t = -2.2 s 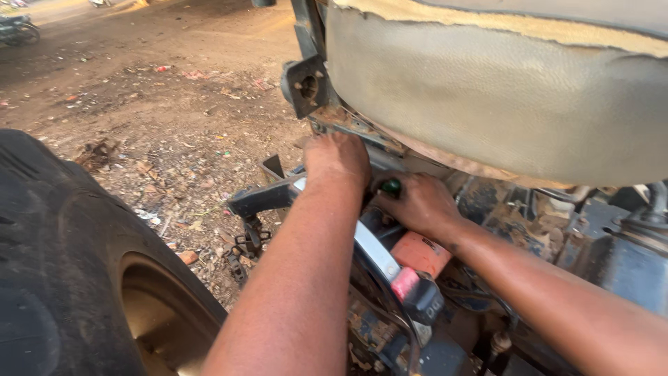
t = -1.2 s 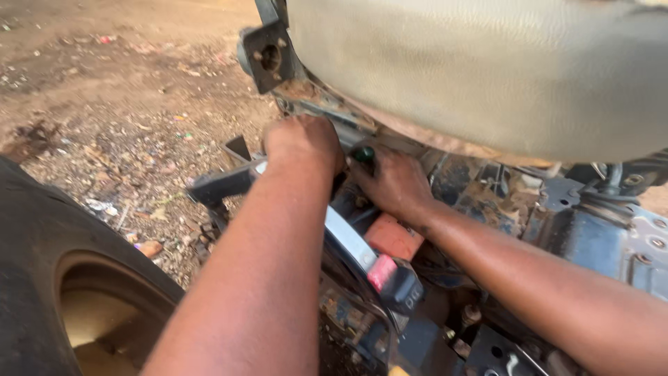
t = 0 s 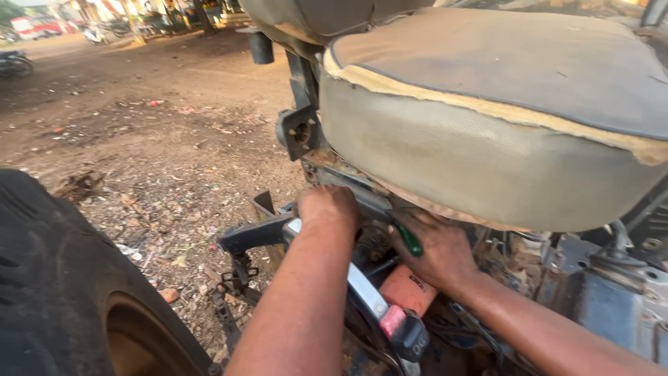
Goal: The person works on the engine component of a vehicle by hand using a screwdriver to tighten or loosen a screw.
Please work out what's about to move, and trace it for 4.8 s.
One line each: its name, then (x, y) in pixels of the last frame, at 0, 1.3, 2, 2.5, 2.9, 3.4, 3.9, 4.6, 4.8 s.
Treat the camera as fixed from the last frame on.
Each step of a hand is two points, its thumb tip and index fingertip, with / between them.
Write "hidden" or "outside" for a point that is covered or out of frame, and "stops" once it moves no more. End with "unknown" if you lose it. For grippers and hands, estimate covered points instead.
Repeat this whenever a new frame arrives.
green-handled screwdriver: (407, 238) (373, 218) (389, 209) (381, 232) (377, 230) (371, 223) (372, 213) (367, 196) (372, 193)
left hand: (348, 214)/(337, 204) (336, 212)/(327, 201) (333, 201)/(325, 199) (332, 205)/(323, 203) (333, 207)/(323, 200) (337, 207)/(323, 198) (344, 209)/(325, 195) (366, 204)/(351, 195) (367, 204)/(355, 192)
right hand: (396, 235)/(399, 217) (352, 222)/(350, 210) (366, 207)/(364, 212) (357, 230)/(359, 222) (356, 223)/(357, 214) (361, 212)/(361, 213) (357, 219)/(381, 230) (360, 219)/(373, 200) (364, 213)/(371, 194)

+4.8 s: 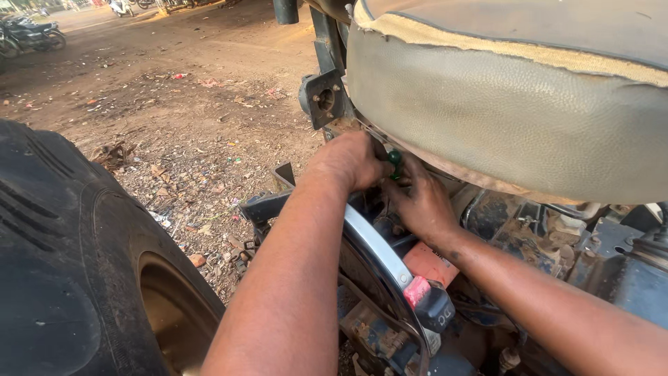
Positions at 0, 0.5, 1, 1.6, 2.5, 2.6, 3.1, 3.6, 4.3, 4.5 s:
green-handled screwdriver: (394, 161) (381, 169) (377, 170) (379, 177) (382, 180) (382, 180) (384, 182) (385, 187) hidden hidden
left hand: (389, 171)/(376, 159) (382, 126)/(354, 140) (354, 155)/(345, 160) (365, 171)/(350, 167) (380, 194)/(364, 177) (376, 193)/(362, 178) (372, 200)/(363, 185) (373, 197)/(362, 186) (367, 186)/(357, 175) (365, 189)/(359, 178)
right hand: (385, 181)/(393, 162) (381, 173)/(387, 167) (371, 188)/(379, 167) (376, 193)/(384, 171) (368, 196)/(382, 185) (372, 194)/(380, 179) (378, 195)/(382, 169) (373, 200)/(384, 179) (369, 197)/(378, 181) (369, 201)/(379, 193)

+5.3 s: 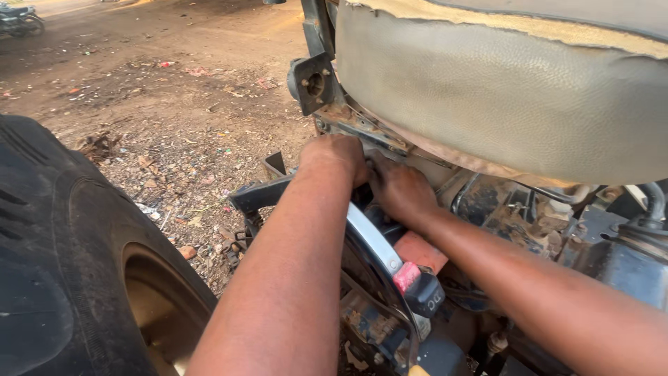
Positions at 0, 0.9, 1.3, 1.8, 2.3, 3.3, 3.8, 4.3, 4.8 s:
green-handled screwdriver: hidden (373, 171) (378, 167) (378, 168) (375, 162) (408, 156) (427, 165) (430, 169) (424, 173)
left hand: (358, 174)/(350, 162) (358, 173)/(350, 162) (354, 172)/(348, 165) (353, 166)/(350, 157) (351, 161)/(340, 160) (350, 161)/(346, 160) (354, 159)/(349, 157) (352, 161)/(345, 157) (351, 165)/(346, 156)
right hand: (370, 174)/(372, 155) (367, 179)/(377, 156) (371, 174)/(376, 162) (368, 179)/(372, 158) (372, 173)/(377, 151) (397, 170)/(405, 162) (417, 180)/(419, 167) (419, 180)/(430, 147) (422, 186)/(416, 171)

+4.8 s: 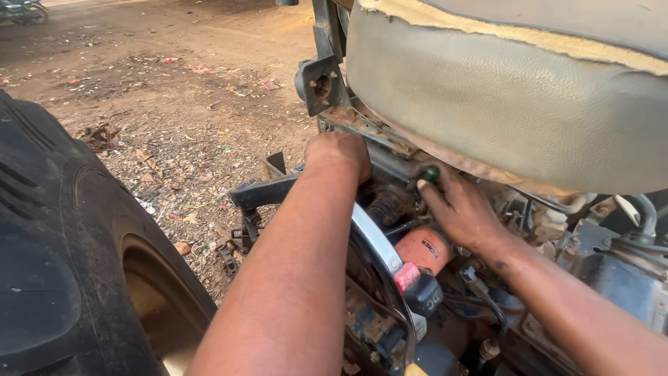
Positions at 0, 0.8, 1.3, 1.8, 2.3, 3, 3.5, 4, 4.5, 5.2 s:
green-handled screwdriver: (429, 174) (432, 173) (439, 170) (422, 181) (425, 176) (434, 183) (427, 189) (437, 182) (431, 187) (433, 186)
right hand: (426, 187)/(421, 173) (425, 183)/(430, 160) (427, 183)/(426, 176) (420, 188)/(418, 174) (416, 184)/(432, 158) (419, 194)/(423, 182) (417, 200)/(420, 194) (414, 194)/(420, 195) (416, 197)/(419, 184) (417, 186)/(422, 177)

